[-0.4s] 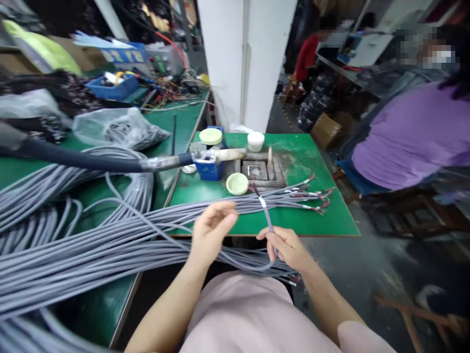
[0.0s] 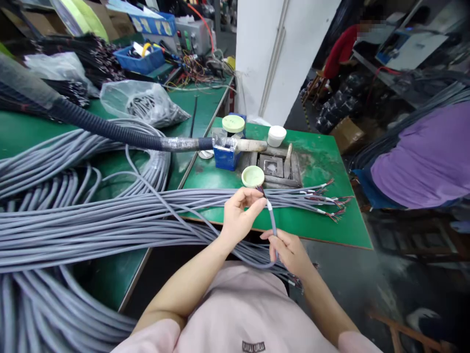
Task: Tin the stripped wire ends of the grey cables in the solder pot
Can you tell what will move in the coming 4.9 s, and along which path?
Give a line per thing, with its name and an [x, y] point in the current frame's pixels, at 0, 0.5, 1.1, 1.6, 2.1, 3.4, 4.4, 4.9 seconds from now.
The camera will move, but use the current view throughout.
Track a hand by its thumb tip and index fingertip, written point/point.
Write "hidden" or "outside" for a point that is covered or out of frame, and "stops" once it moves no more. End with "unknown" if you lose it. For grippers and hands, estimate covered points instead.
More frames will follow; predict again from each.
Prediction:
grey cable with stripped ends: [274, 227] [270, 228] [278, 238] [276, 226] [280, 212] [284, 205] stops
left hand: [267, 200]/[261, 197] [264, 194]/[255, 195] [276, 211]/[272, 212] [267, 204]/[264, 207] [258, 213]/[256, 215] [252, 210]/[253, 212] [251, 208]/[251, 211] [251, 206]/[251, 210]
right hand: [270, 234]/[260, 239] [266, 236]/[258, 239] [274, 207]/[270, 204] [267, 199]/[267, 205] [258, 171]/[261, 178] [276, 160]/[278, 162] stops

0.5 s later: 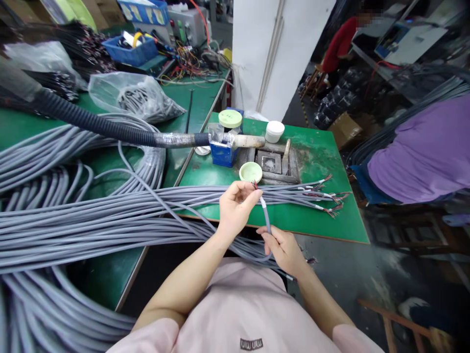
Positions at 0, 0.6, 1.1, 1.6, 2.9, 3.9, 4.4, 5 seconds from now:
grey cable with stripped ends: [268, 226] [276, 235] [275, 223] [278, 209] [282, 202] [282, 202] [283, 200] [288, 235]
left hand: [262, 191]/[253, 192] [275, 208]/[270, 209] [265, 201]/[262, 204] [256, 210]/[254, 212] [250, 207]/[251, 209] [249, 206]/[249, 208] [249, 204]/[249, 207] [279, 206]/[275, 198]
right hand: [264, 233]/[256, 236] [273, 204]/[268, 201] [264, 196]/[265, 202] [255, 168]/[259, 174] [274, 157]/[276, 158] [273, 157]/[275, 158] [275, 157]/[276, 160] [282, 198]/[284, 209]

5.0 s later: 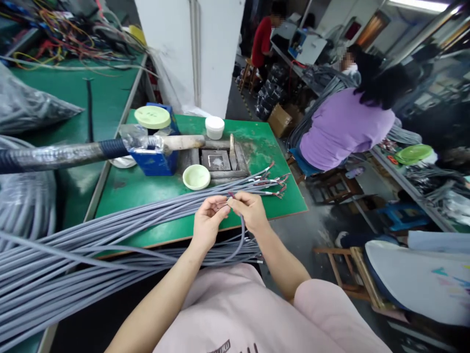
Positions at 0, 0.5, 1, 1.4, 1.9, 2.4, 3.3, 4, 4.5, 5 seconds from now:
grey cable with stripped ends: [242, 233] [244, 245] [239, 251] [237, 253] [228, 259] [225, 263] [254, 216] [229, 201] [222, 206] [236, 187]
right hand: [229, 199]/[234, 209] [234, 210]/[227, 206] [228, 219]/[221, 205] [226, 216]/[225, 221] [223, 213]/[227, 222] [218, 222]/[220, 225] [237, 186]/[231, 177] [197, 167]/[195, 166] [192, 174]/[189, 174] [212, 150]/[212, 148]

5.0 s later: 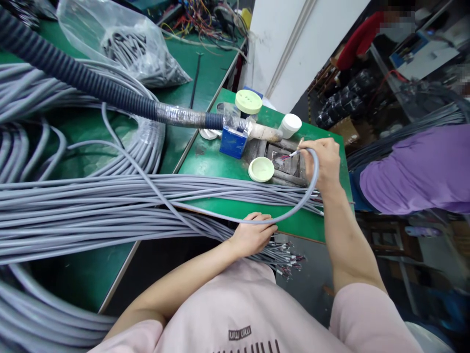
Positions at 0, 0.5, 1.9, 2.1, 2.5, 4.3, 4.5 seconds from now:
grey cable with stripped ends: [307, 196] [293, 183] [290, 266] [288, 270] [296, 286] hidden hidden
left hand: [271, 234]/[277, 228] [271, 233]/[277, 228] [296, 235]/[293, 236] [294, 235]/[292, 234] [304, 232]/[288, 238] [261, 201]/[259, 196] [269, 201]/[263, 198]
right hand: [300, 150]/[297, 148] [297, 147]/[293, 146] [289, 249]/[286, 245] [288, 246]/[283, 248] [294, 244]/[284, 249] unknown

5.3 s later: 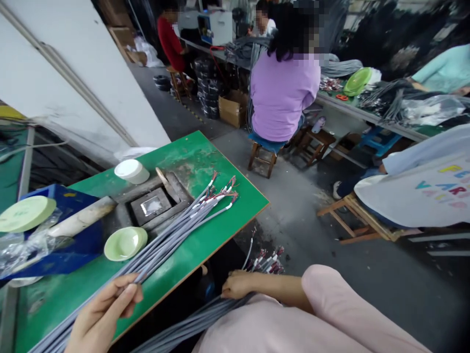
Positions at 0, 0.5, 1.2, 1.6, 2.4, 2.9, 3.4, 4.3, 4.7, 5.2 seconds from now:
grey cable with stripped ends: [158, 255] [180, 279] [160, 333] [172, 328] outside [151, 351] outside [146, 316] [176, 263] [175, 253]
left hand: [135, 288]/[136, 280] [156, 316]/[167, 300] [146, 327]/[147, 325] [144, 323]/[145, 319] [136, 345]/[134, 350] outside/[131, 347] [121, 349]/[131, 340] [125, 321]/[131, 320] [136, 304]/[142, 301] [133, 305]/[140, 304]

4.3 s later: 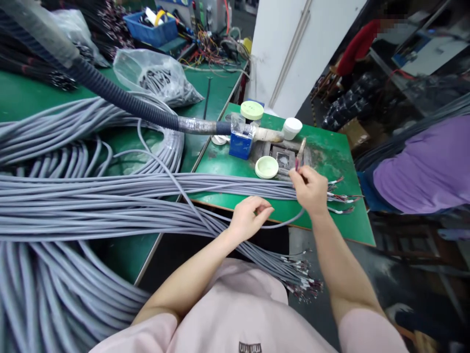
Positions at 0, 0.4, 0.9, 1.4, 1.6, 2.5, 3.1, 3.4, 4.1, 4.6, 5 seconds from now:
grey cable with stripped ends: [292, 220] [291, 207] [295, 201] [295, 191] [296, 190] [295, 201] [293, 201] [297, 193] [294, 192] [296, 218] [287, 239]
left hand: [273, 209]/[270, 210] [261, 204]/[258, 206] [261, 203]/[258, 206] [260, 195]/[254, 201] [259, 195]/[254, 201] [259, 195]/[254, 201] [258, 195]/[254, 201] [258, 195]/[254, 201] [258, 194]/[254, 201] [266, 196]/[263, 196] [276, 202]/[277, 203]
right hand: [290, 172]/[292, 185] [268, 162]/[269, 167] [275, 156]/[278, 160] [291, 151]/[293, 155] [290, 152]/[291, 155] [274, 156]/[277, 163] [270, 157]/[274, 160] [293, 150]/[295, 156] [290, 155]/[291, 159] [287, 172]/[293, 186] [275, 200]/[279, 214]

